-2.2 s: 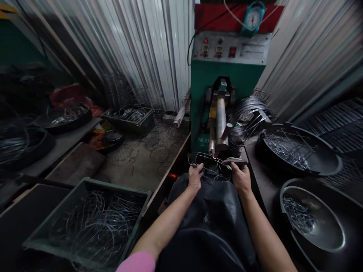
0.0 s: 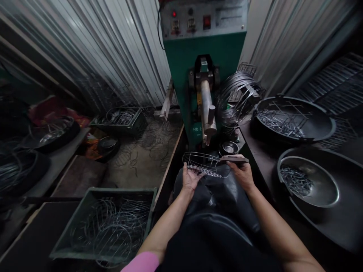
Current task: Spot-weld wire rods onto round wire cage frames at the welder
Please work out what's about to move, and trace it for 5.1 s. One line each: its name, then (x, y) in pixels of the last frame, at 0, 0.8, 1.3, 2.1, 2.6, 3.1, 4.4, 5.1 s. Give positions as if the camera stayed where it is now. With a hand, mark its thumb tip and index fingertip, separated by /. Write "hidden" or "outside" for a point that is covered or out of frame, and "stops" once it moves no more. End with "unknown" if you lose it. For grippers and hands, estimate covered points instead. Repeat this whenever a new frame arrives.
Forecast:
round wire cage frame: (206, 165) (206, 171) (205, 161) (206, 151) (207, 153) (208, 152) (206, 153) (210, 158)
flat metal hand tool: (234, 159) (233, 177) (224, 155) (220, 141) (234, 144) (239, 151) (237, 146) (230, 152)
left hand: (185, 163)/(192, 166) (197, 171)/(195, 171) (195, 162)/(196, 162) (194, 150)/(196, 151) (214, 161)/(203, 155) (215, 155)/(207, 156) (215, 166)/(205, 157) (214, 165)/(205, 162)
right hand: (228, 161)/(229, 158) (227, 179)/(225, 175) (219, 160)/(219, 157) (215, 145)/(216, 145) (230, 147)/(228, 146) (235, 153)/(234, 150) (235, 147)/(232, 148) (226, 155)/(224, 155)

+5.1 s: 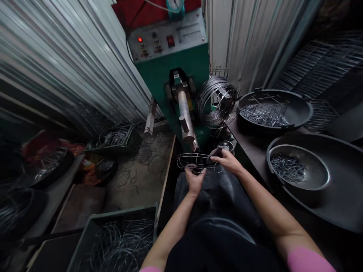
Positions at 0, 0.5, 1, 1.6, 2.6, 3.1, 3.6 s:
round wire cage frame: (199, 162) (195, 160) (195, 158) (197, 159) (197, 159) (200, 158) (180, 167)
flat metal hand tool: (214, 153) (210, 150) (207, 148) (216, 146) (207, 145) (253, 161) (313, 229)
left hand: (204, 169)/(195, 167) (201, 165)/(191, 162) (200, 162)/(191, 158) (197, 164)/(188, 164) (193, 161)/(187, 164) (194, 161)/(187, 164) (175, 166)/(170, 161)
right hand: (210, 158)/(210, 157) (205, 156)/(206, 155) (203, 152)/(205, 152) (212, 149)/(213, 145) (203, 147)/(204, 146) (246, 160)/(248, 159) (307, 231)/(308, 231)

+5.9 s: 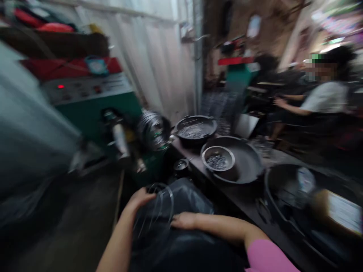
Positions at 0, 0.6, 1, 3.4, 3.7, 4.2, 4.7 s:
round wire cage frame: (154, 210) (142, 212) (150, 215) (119, 207) (133, 192) (133, 185) (131, 186)
left hand: (155, 196)/(151, 199) (146, 198)/(140, 197) (160, 198)/(152, 194) (104, 244)/(87, 245) (116, 213)/(101, 208) (121, 205)/(106, 204) (117, 208)/(107, 209)
right hand: (175, 230)/(174, 230) (171, 213)/(172, 215) (178, 196)/(181, 195) (180, 193)/(183, 193) (180, 192)/(182, 191) (180, 191)/(182, 190) (180, 189)/(182, 187)

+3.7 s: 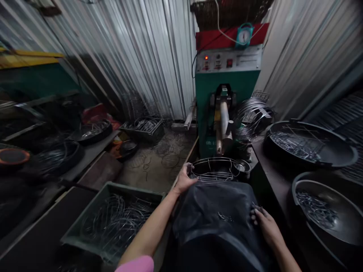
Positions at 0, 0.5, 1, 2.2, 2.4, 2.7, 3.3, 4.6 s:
round wire cage frame: (214, 172) (212, 165) (211, 164) (212, 171) (211, 169) (216, 168) (219, 167) (215, 162)
left hand: (198, 179)/(191, 166) (199, 173)/(191, 164) (198, 174)/(191, 168) (196, 179)/(191, 176) (196, 175)/(192, 175) (202, 166)/(197, 170) (202, 169)/(196, 170) (200, 162)/(194, 163)
right hand: (253, 209)/(252, 208) (253, 208)/(253, 207) (254, 206)/(254, 205) (254, 206)/(254, 205) (253, 205)/(254, 204) (250, 204)/(249, 205) (248, 200)/(247, 201) (239, 181)/(236, 180)

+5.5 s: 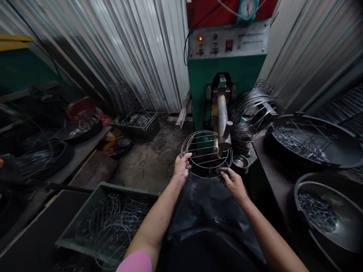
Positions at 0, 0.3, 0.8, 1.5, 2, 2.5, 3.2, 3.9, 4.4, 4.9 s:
right hand: (221, 172)/(219, 172) (219, 170)/(217, 170) (221, 169)/(219, 170) (222, 167)/(219, 167) (222, 165)/(220, 166) (220, 162)/(219, 163) (247, 200)/(244, 196) (247, 199)/(246, 200) (249, 202)/(251, 201) (239, 176)/(237, 175)

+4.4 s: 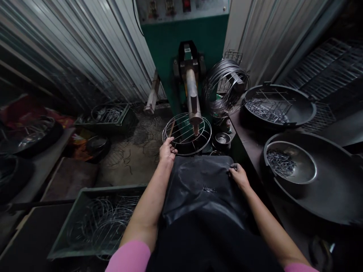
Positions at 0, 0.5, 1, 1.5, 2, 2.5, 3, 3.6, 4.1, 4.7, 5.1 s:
left hand: (173, 138)/(169, 142) (174, 137)/(169, 141) (172, 134)/(166, 137) (173, 131)/(168, 136) (168, 128)/(169, 135) (173, 129)/(168, 131) (172, 130)/(167, 131) (173, 138)/(167, 141) (172, 135)/(166, 138) (173, 132)/(166, 136) (174, 132)/(169, 136)
right hand: (229, 168)/(230, 167) (215, 147)/(214, 147) (198, 143)/(198, 144) (199, 140)/(198, 141) (215, 147)/(213, 146) (226, 167)/(224, 165) (223, 166)/(225, 165) (201, 144)/(200, 144) (197, 142)/(197, 144) (198, 138)/(198, 140) (217, 145)/(215, 143)

